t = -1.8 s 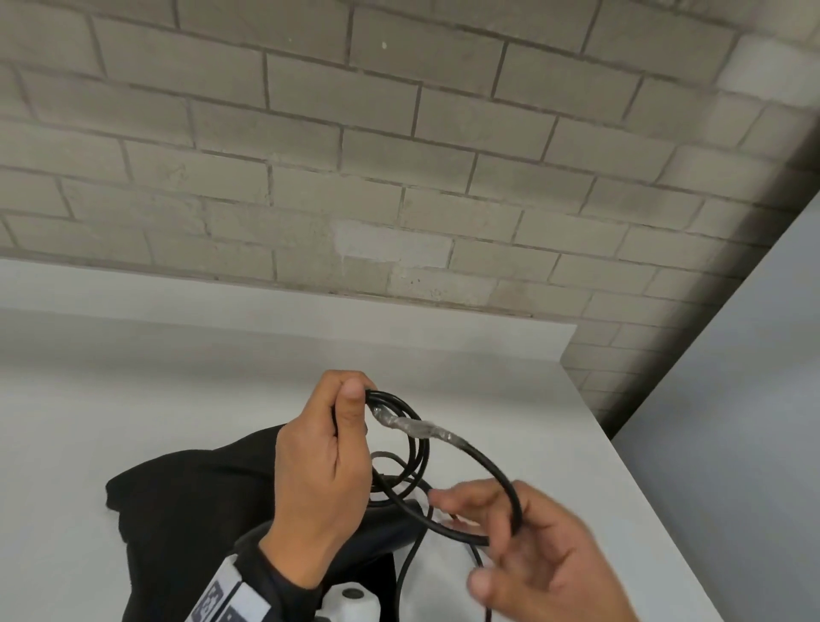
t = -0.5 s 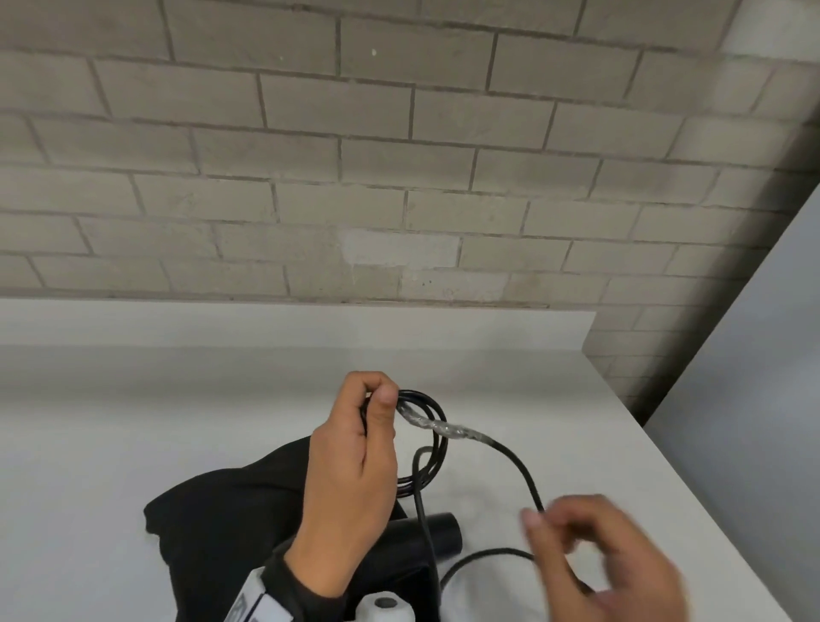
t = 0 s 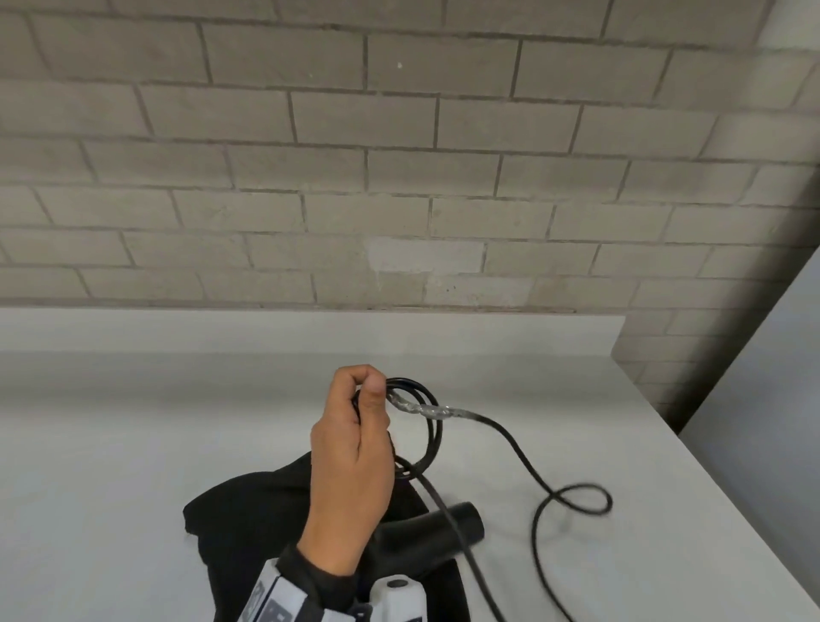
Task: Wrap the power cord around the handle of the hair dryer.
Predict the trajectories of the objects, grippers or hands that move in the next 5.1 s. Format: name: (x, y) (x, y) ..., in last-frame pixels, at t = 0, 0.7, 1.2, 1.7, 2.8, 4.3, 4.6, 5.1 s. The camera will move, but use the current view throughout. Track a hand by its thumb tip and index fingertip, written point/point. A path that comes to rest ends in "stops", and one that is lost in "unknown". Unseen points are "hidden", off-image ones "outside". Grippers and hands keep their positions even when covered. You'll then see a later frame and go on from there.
black power cord: hidden hidden (462, 453) (460, 454) (473, 485) (466, 449) stops
black hair dryer: hidden hidden (437, 548) (434, 554) (383, 550) (446, 539) (448, 535) (439, 537)

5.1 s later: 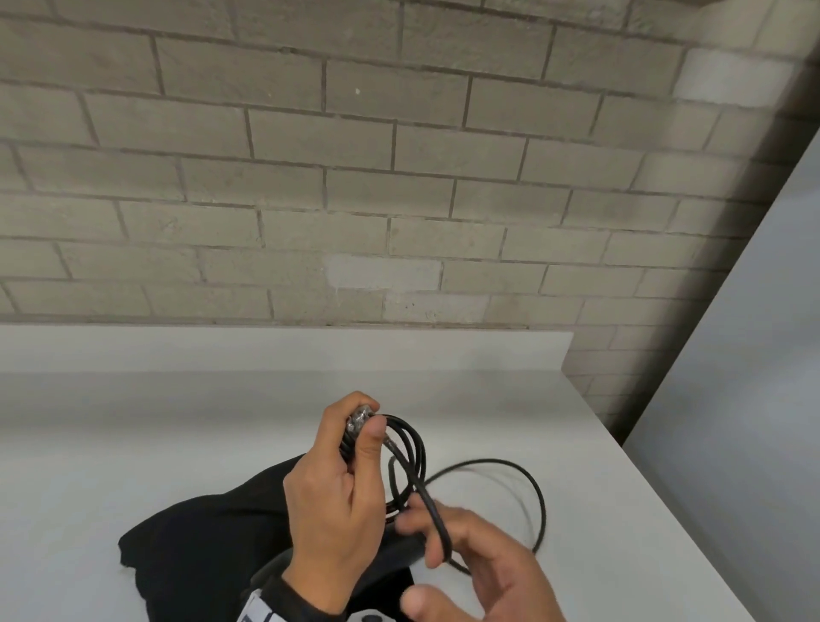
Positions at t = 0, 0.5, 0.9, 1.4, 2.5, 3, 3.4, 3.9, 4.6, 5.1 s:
black power cord: (410, 468) hidden hidden hidden hidden (400, 456) (388, 443) (416, 461) (406, 455) (412, 448)
black hair dryer: (382, 554) hidden hidden hidden hidden (370, 563) (367, 544) (387, 538) (379, 530) (378, 528)

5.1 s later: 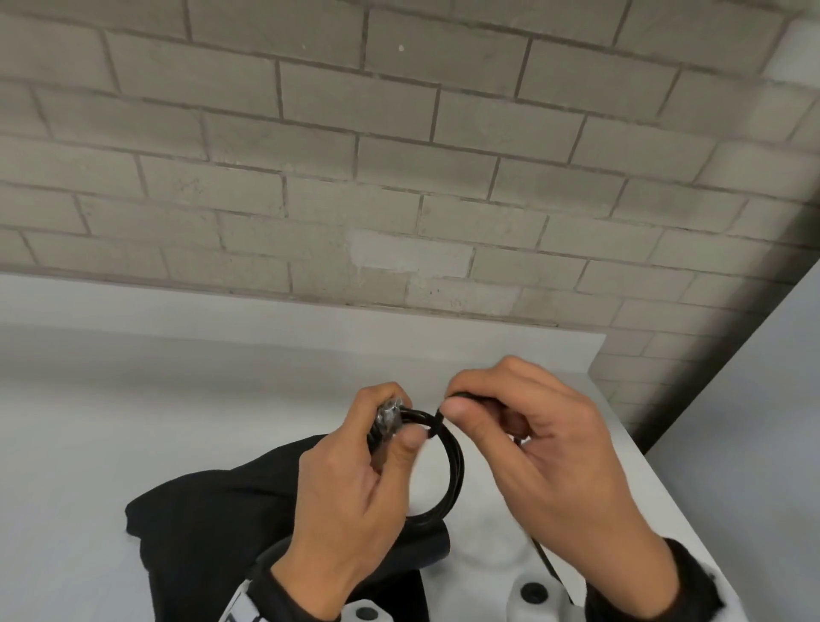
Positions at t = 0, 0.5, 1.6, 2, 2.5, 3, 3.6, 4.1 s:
black power cord: (442, 462) (456, 489) (450, 465) (437, 464) (429, 456) (431, 457) (420, 453) (424, 458)
black hair dryer: (397, 551) (392, 556) (398, 551) (293, 560) (391, 550) (400, 545) (394, 546) (384, 549)
left hand: (422, 432)/(413, 412) (437, 442)/(435, 431) (418, 423)/(429, 425) (419, 421)/(425, 423) (411, 408)/(410, 414) (414, 409)/(411, 414) (400, 386)/(395, 398) (397, 400)/(400, 400)
right hand: (445, 406)/(440, 416) (428, 394)/(428, 400) (423, 470)/(452, 442) (399, 483)/(398, 485) (445, 483)/(439, 481) (482, 540)/(501, 546) (483, 547)/(473, 542) (635, 572)/(622, 530)

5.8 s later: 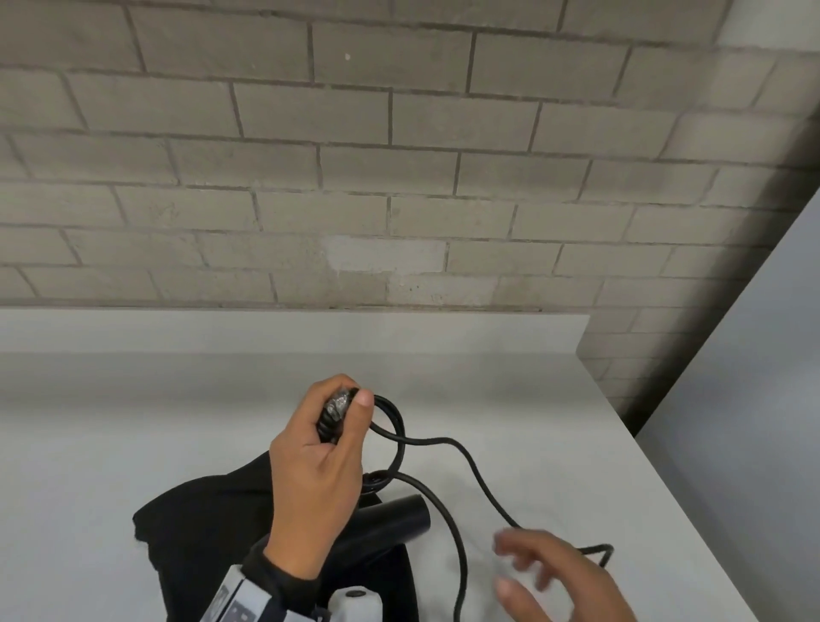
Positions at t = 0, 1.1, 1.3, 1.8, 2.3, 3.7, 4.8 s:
black power cord: hidden (407, 478) (395, 473) (376, 486) (367, 478) (378, 453) hidden
black hair dryer: hidden (396, 554) (384, 547) (362, 551) (349, 556) hidden hidden

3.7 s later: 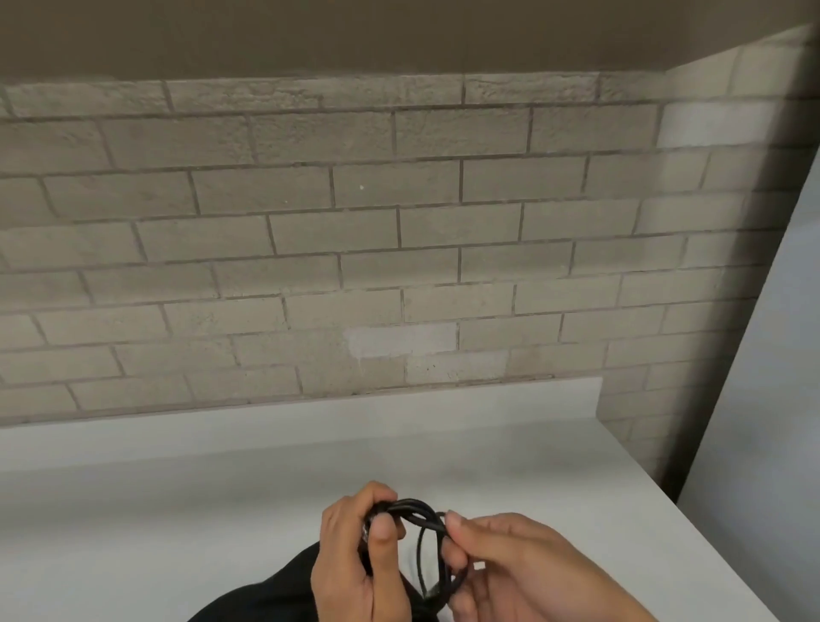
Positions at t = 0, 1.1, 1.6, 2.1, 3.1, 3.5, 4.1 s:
black power cord: (429, 539) hidden (419, 523) (399, 525) (411, 531) (410, 515) (417, 521)

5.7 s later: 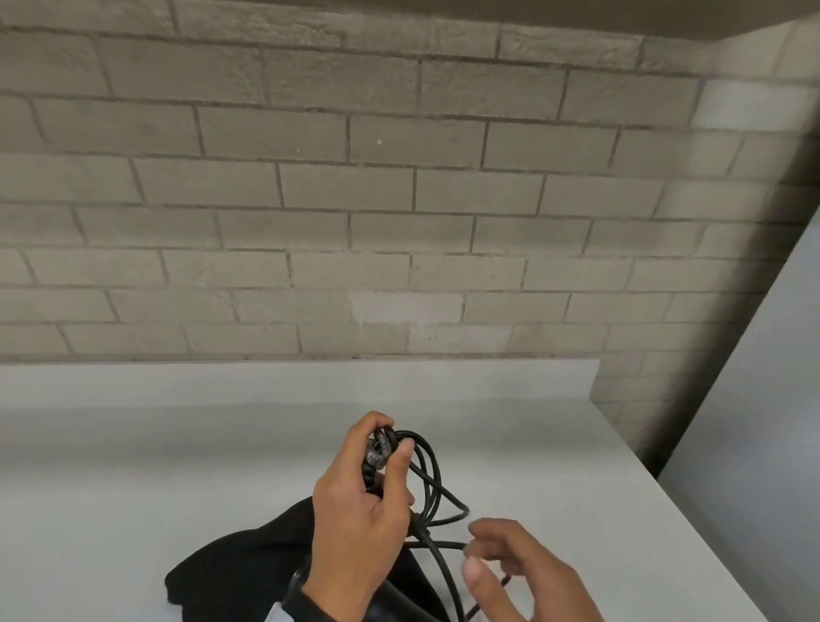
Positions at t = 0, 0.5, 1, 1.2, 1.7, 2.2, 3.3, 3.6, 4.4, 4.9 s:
black power cord: (425, 487) (406, 487) (420, 492) (418, 495) (433, 514) (426, 519) (404, 487) (417, 492) (420, 501) (418, 484)
black hair dryer: (384, 600) (377, 603) (387, 607) (383, 610) (386, 615) (389, 615) (385, 605) (383, 605) (374, 615) (381, 595)
left hand: (414, 456)/(409, 433) (389, 457)/(387, 436) (400, 462)/(402, 444) (397, 465)/(397, 446) (424, 490)/(420, 468) (399, 485)/(402, 468) (387, 473)/(383, 440) (393, 468)/(397, 457) (398, 457)/(393, 453) (388, 450)/(385, 443)
right hand: outside/(452, 551) (562, 579)/(570, 610) (492, 586)/(503, 574) (431, 551)/(434, 513) (427, 425)/(422, 433) (417, 451)/(413, 469) (387, 519)/(389, 534) (439, 453)/(444, 503) (367, 604)/(378, 534) outside/(510, 557)

